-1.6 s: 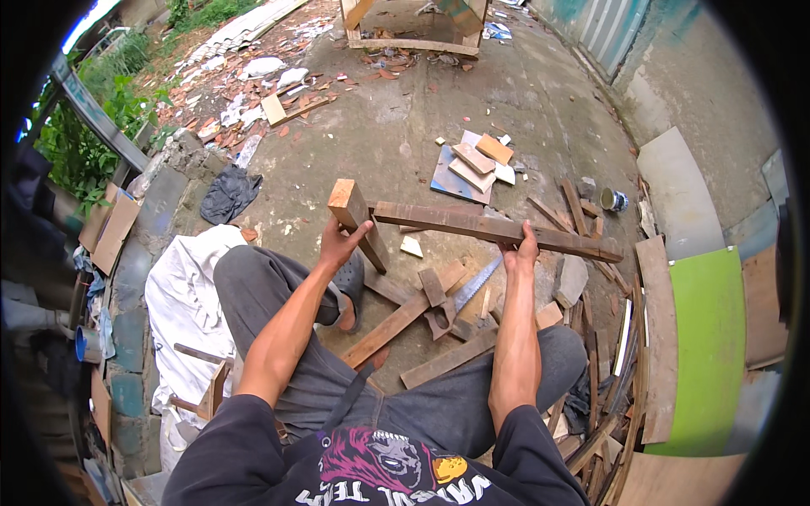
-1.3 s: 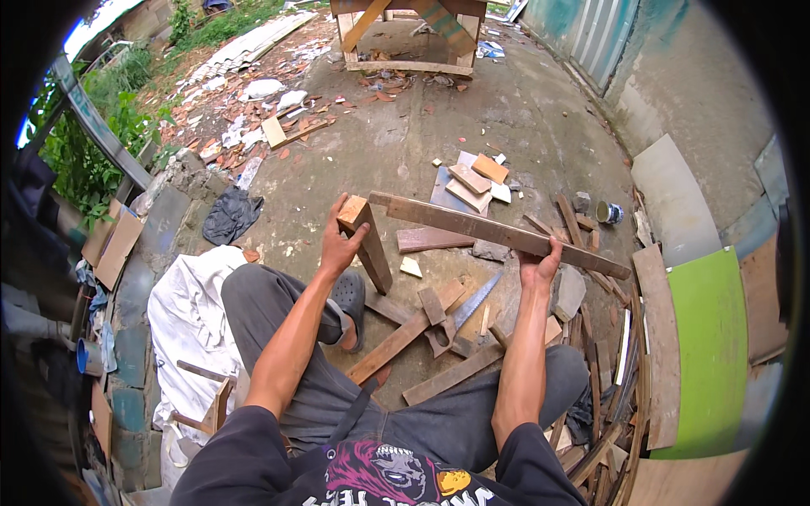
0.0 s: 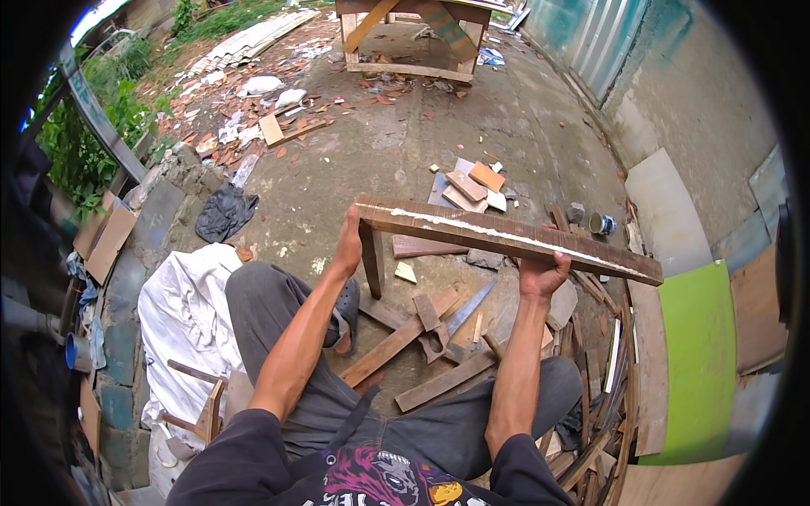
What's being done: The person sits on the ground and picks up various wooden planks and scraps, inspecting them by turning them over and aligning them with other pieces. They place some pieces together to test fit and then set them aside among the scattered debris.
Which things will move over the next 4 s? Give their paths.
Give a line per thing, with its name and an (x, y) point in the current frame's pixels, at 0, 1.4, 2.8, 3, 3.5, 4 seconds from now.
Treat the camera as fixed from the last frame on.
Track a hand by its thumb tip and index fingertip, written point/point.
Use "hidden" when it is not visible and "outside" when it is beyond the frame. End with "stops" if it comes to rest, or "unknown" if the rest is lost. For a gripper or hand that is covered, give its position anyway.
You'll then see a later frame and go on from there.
left hand: (352, 208)/(368, 201) (362, 175)/(374, 171) (362, 172)/(383, 171) (349, 166)/(388, 171) (343, 167)/(387, 172) (360, 174)/(380, 183)
right hand: (559, 256)/(555, 227) (546, 245)/(539, 241) (552, 247)/(546, 243) (556, 249)/(548, 245) (556, 247)/(550, 241) (558, 244)/(551, 237)

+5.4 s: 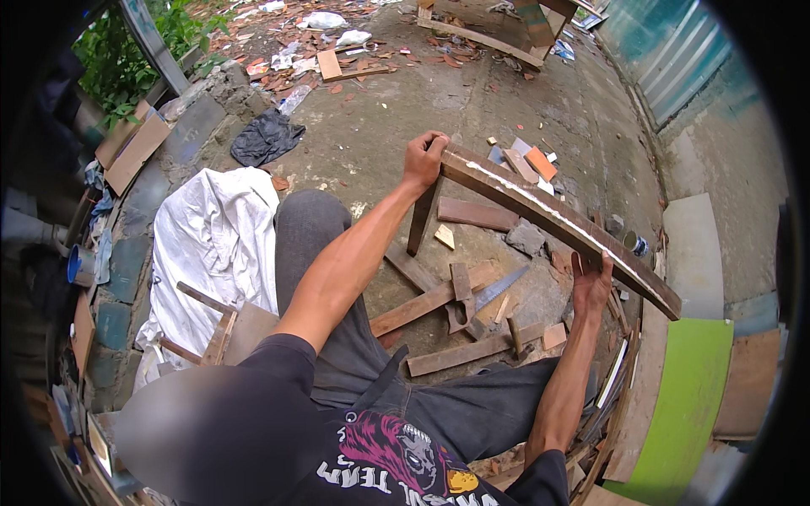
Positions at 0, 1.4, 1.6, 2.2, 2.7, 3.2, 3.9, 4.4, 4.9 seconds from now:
long wooden beam with white stripe: (566, 224) (562, 223) (562, 221) (572, 230) (577, 230) (579, 231) (572, 243) (574, 256) (573, 253)
left hand: (443, 138)/(449, 142) (422, 120)/(445, 136) (420, 118)/(445, 133) (436, 135)/(442, 134) (432, 134)/(440, 134) (430, 134)/(439, 135) (431, 137)/(439, 137) (447, 144)/(458, 147) (459, 140)/(453, 152)
right hand: (607, 256)/(601, 247) (606, 254)/(598, 246) (605, 252)/(598, 245) (601, 249)/(591, 244) (601, 248)/(592, 243) (608, 247)/(595, 240) (596, 263)/(587, 257) (601, 283)/(593, 275) (597, 277)/(590, 269)

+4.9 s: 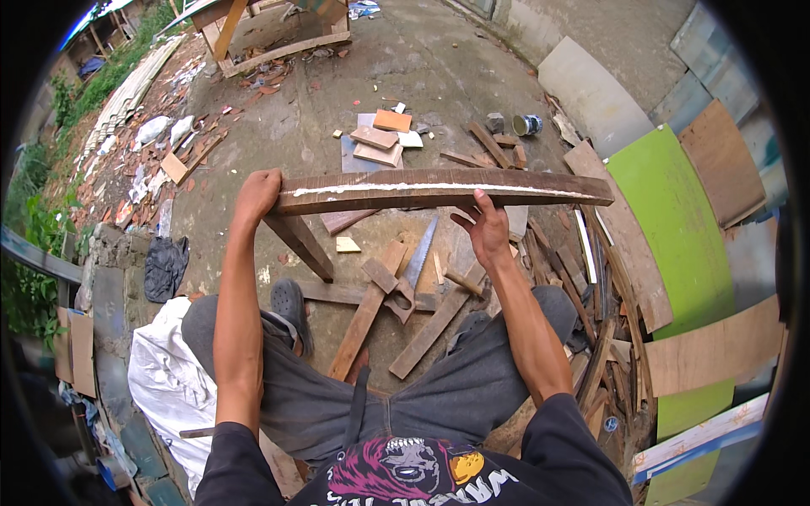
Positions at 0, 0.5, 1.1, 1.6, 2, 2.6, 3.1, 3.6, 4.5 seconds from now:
long wooden beam with white stripe: (443, 188) (451, 185) (444, 193) (450, 197) (440, 192) (443, 184) (427, 191) (432, 189) (425, 196)
left hand: (277, 173)/(283, 185) (314, 214)/(302, 177) (303, 207)/(295, 179) (308, 206)/(300, 177) (297, 206)/(289, 176) (303, 207)/(293, 174) (252, 163)/(285, 163) (242, 195)/(281, 179) (257, 207)/(274, 191)
right hand: (480, 193)/(472, 190) (481, 190)/(473, 188) (472, 193)/(468, 206) (479, 124)/(484, 121) (440, 221)/(445, 175) (495, 198)/(480, 161) (505, 203)/(487, 168) (514, 199)/(494, 163) (515, 201)/(492, 166)

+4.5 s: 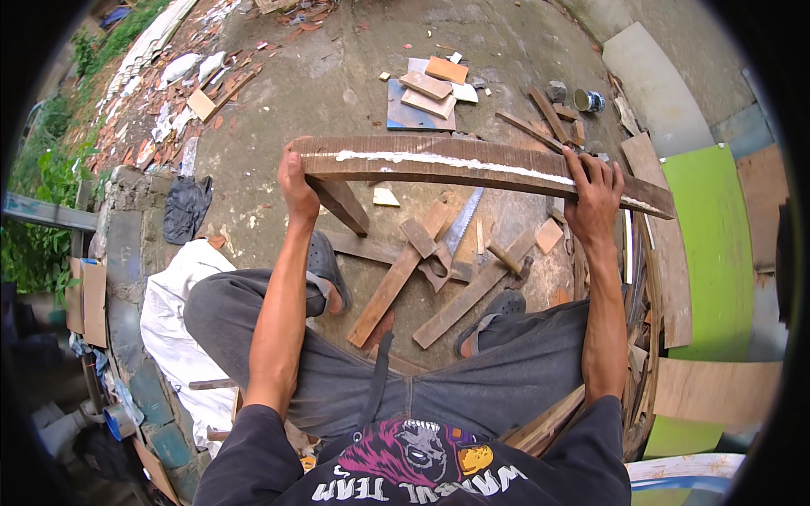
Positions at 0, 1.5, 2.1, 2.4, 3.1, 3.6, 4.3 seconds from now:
short wooden beam with orange cut end: (338, 202) (283, 179) (278, 164) (326, 168) (374, 205) (376, 203) (370, 196)
long wooden beam with white stripe: (486, 164) (466, 145) (560, 101) (574, 133) (571, 170) (582, 139) (537, 136)
left hand: (287, 158)/(309, 138) (255, 73)/(267, 93) (205, 100)/(262, 91) (259, 125)/(302, 112) (332, 162)/(353, 152) (340, 151)/(368, 144) (347, 133)/(367, 134)
right hand: (582, 191)/(568, 148) (534, 190)/(525, 144) (547, 146)/(572, 118) (565, 131)/(564, 126) (615, 142)/(597, 137) (625, 153)/(615, 148) (582, 129)/(578, 126)

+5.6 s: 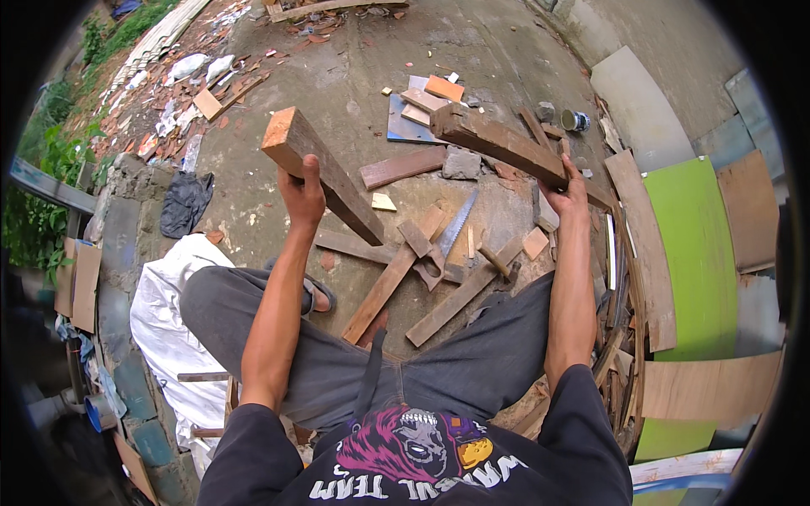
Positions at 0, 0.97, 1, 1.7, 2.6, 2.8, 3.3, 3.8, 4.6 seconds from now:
short wooden beam with orange cut end: (329, 180) (323, 137) (316, 130) (177, 118) (290, 72) (295, 71) (307, 80) (311, 115) (306, 133)
long wooden beam with white stripe: (525, 154) (513, 193) (516, 200) (550, 184) (406, 253) (396, 232) (378, 252) (337, 225) (399, 238)
left hand: (314, 159)/(309, 153) (362, 120)/(351, 112) (351, 119)/(342, 110) (185, 134)/(198, 119) (282, 94)/(303, 85) (283, 90)/(306, 83) (297, 98)/(318, 92) (337, 124)/(334, 121) (329, 138)/(324, 137)
right hand: (565, 154)/(559, 157) (553, 180)/(552, 186) (550, 181)/(550, 188) (556, 159)/(613, 204) (413, 234)/(455, 289) (398, 212)/(438, 275) (384, 236)/(410, 270) (358, 230)/(360, 247) (408, 242)/(406, 253)

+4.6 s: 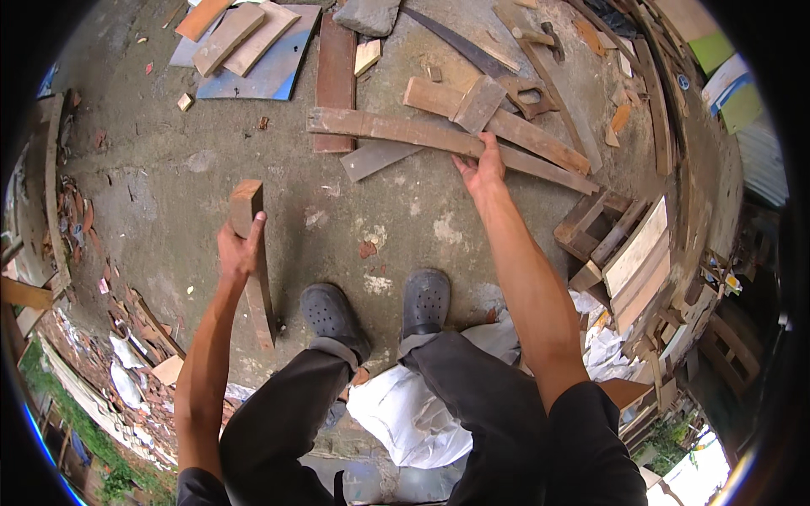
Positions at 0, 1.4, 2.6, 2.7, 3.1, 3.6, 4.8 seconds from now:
short wooden beam with orange cut end: (253, 263) (286, 230) (286, 230) (286, 230) (286, 230) (286, 230) (293, 216)
long wooden beam with white stripe: (456, 143) (456, 197) (445, 196) (446, 198) (444, 191) (447, 190) (453, 151)
flat reddish-brown board: (335, 78) (335, 78) (345, 80) (344, 80) (315, 66) (198, 67) (194, 73)
orange-brown wooden plank: (502, 124) (509, 125) (533, 64) stops
grey wooden plank: (386, 154) (421, 129) (434, 41) stops
left hand: (262, 216)/(250, 220) (400, 156)/(409, 110) (349, 115)/(314, 118) (361, 123)/(329, 124) (322, 93)/(302, 94) (242, 103)/(210, 100) (330, 106)/(303, 90)
right hand: (478, 136)/(475, 142) (490, 128)/(489, 95) (419, 214)/(421, 182) (418, 220)/(414, 183) (427, 215)/(410, 175) (446, 213)/(428, 174) (438, 158)/(454, 125)

